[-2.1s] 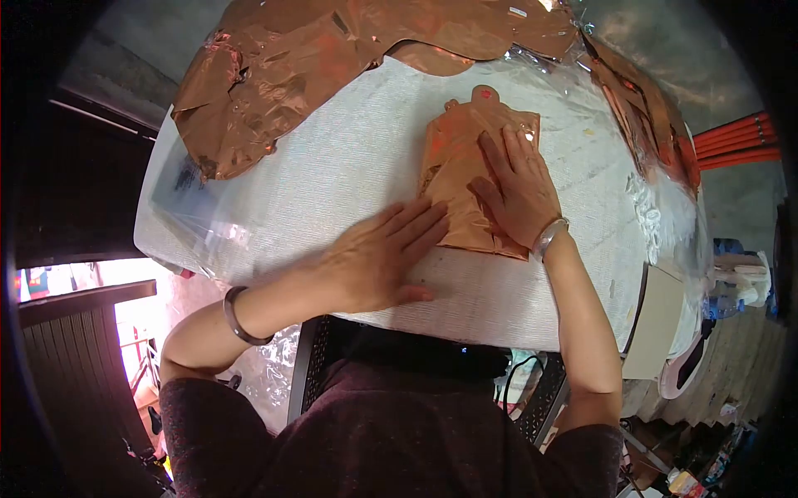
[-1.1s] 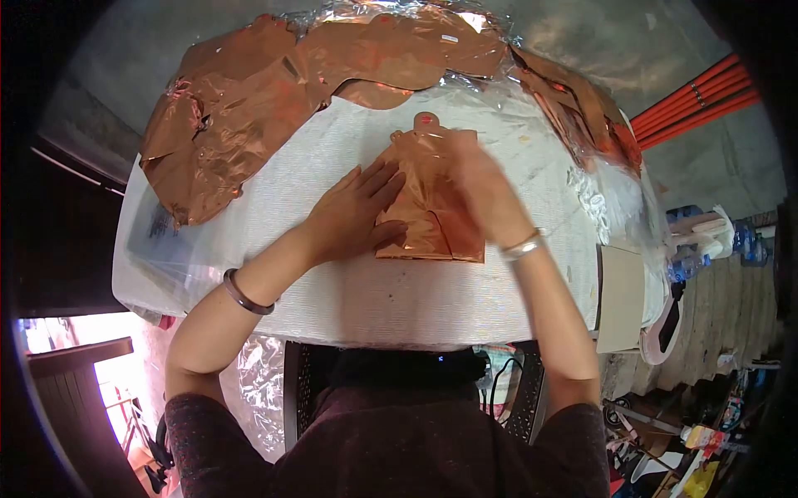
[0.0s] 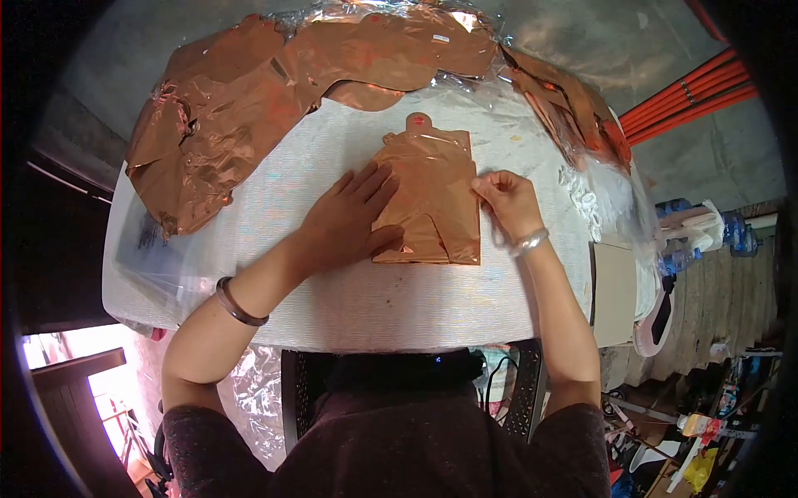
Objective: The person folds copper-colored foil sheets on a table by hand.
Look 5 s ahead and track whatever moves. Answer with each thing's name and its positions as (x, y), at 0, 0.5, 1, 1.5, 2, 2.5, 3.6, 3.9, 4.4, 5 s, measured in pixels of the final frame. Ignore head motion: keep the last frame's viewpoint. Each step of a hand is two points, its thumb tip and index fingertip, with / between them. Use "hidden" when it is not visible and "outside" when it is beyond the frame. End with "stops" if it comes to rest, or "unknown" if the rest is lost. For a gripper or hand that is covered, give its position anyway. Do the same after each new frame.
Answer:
right hand: (473, 183)/(478, 188) (457, 179)/(467, 186) (464, 176)/(467, 181) (469, 176)/(481, 168) (470, 178)/(481, 169) (479, 184)/(487, 170) (472, 209)/(476, 218) (470, 209)/(473, 220) (471, 212)/(479, 222) (473, 230)/(477, 237)

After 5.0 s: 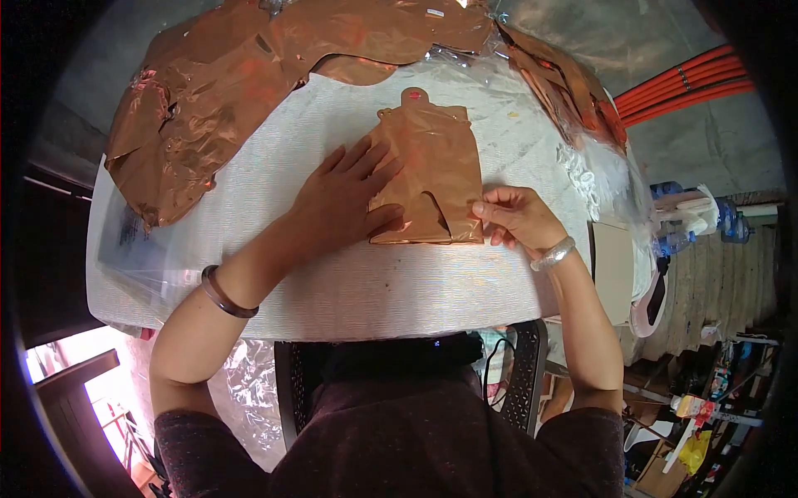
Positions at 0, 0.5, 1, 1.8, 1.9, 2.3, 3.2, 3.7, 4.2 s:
right hand: (473, 208)/(478, 215) (468, 201)/(478, 213) (473, 226)/(477, 231) (474, 198)/(476, 211) (483, 194)/(489, 199) (478, 170)/(486, 170) (471, 153)/(480, 156) (419, 178)/(440, 139) (426, 180)/(449, 139)

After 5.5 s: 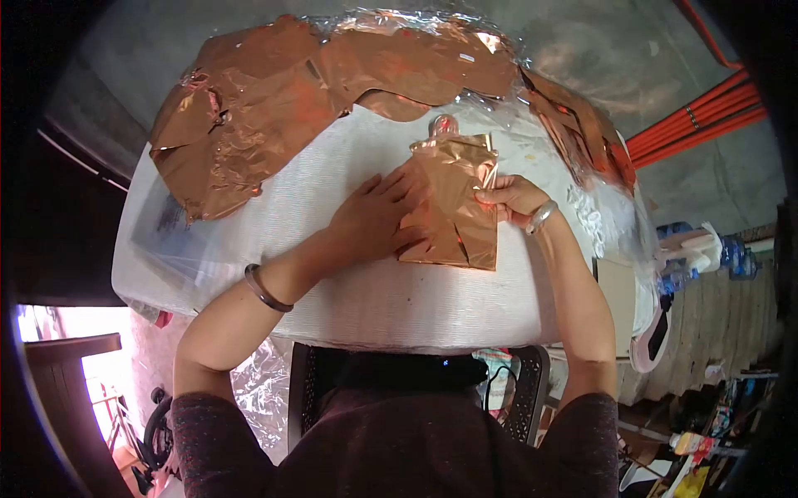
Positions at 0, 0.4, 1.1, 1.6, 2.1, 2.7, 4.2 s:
folded copper foil sheet: (451, 202) (477, 170) (445, 307) (449, 304) (441, 296) (445, 299) (454, 308)
left hand: (424, 225)/(426, 180) (440, 140)/(446, 142) (391, 296)/(417, 266) (400, 290)/(417, 272) (367, 293)/(381, 272) (416, 273)/(421, 223) (424, 346)/(457, 327)
right hand: (477, 191)/(474, 191) (511, 163)/(505, 162) (492, 315)/(478, 305) (485, 279)/(484, 239) (465, 290)/(468, 243) (483, 269)/(488, 227) (526, 295)/(521, 272)

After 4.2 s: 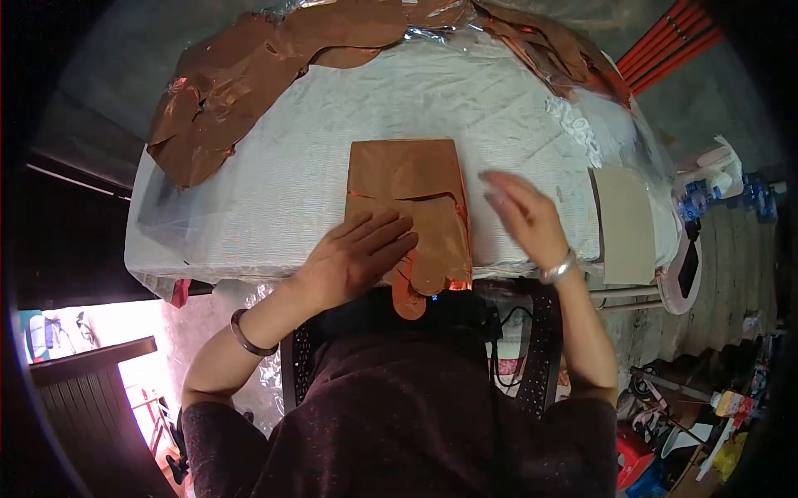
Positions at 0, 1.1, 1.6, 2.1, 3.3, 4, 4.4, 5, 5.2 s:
folded copper foil sheet: (409, 218) (408, 215) (411, 184) (413, 182) (407, 191) stops
left hand: (385, 265)/(413, 237) (388, 262)/(410, 233) (390, 227)/(398, 207) (403, 174)/(389, 187) (367, 194)/(358, 184) (360, 205)/(354, 194) (445, 277)/(427, 210) (390, 275)/(377, 208) (375, 261)/(360, 205)
right hand: (496, 199)/(488, 177) (476, 269)/(456, 225) (470, 230)/(470, 206) (467, 200)/(477, 165) (421, 240)/(441, 183) (422, 241)/(440, 184) (428, 237)/(439, 188) (432, 232)/(439, 185) (434, 230)/(440, 184)

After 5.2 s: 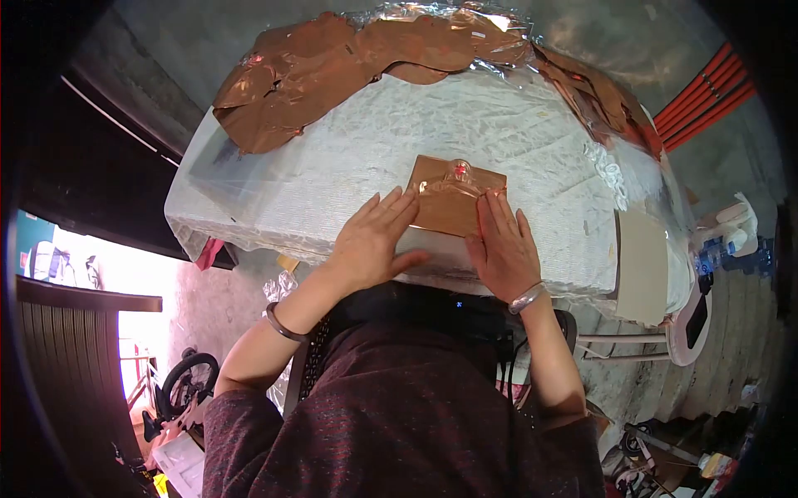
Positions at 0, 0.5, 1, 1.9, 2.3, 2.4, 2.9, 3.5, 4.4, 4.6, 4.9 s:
folded copper foil sheet: (455, 198) (452, 200) (433, 231) (469, 192) (451, 211) (451, 211) (457, 208) (471, 234) stops
left hand: (418, 253)/(416, 200) (454, 184)/(458, 153) (435, 211)/(426, 213) (433, 217)/(444, 180) (408, 229)/(418, 197) (418, 241)/(427, 211) (400, 244)/(398, 228) (412, 261)/(413, 247) (415, 263)/(418, 248) stops

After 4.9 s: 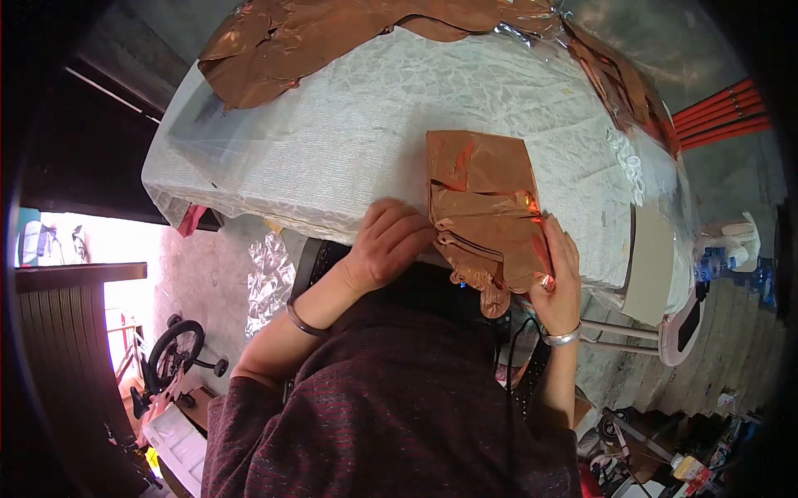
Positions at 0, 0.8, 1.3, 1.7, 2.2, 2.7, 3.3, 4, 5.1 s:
folded copper foil sheet: (486, 214) (489, 212) (492, 212) (490, 212) (487, 211) (486, 213) (491, 219) (474, 211) (471, 177)
left hand: (422, 242)/(429, 232) (434, 245)/(446, 233) (441, 252)/(460, 236) (438, 255)/(457, 240) (430, 253)/(450, 239) (430, 250)/(445, 239) (432, 241)/(448, 229) (416, 230)/(431, 217) (428, 192)/(424, 197)
right hand: (539, 276)/(549, 220) (539, 276)/(546, 219) (539, 274)/(548, 218) (542, 274)/(546, 219) (539, 273)/(542, 220) (540, 273)/(543, 220) (544, 266)/(563, 216) (505, 255)/(513, 229) (517, 189)/(531, 171)

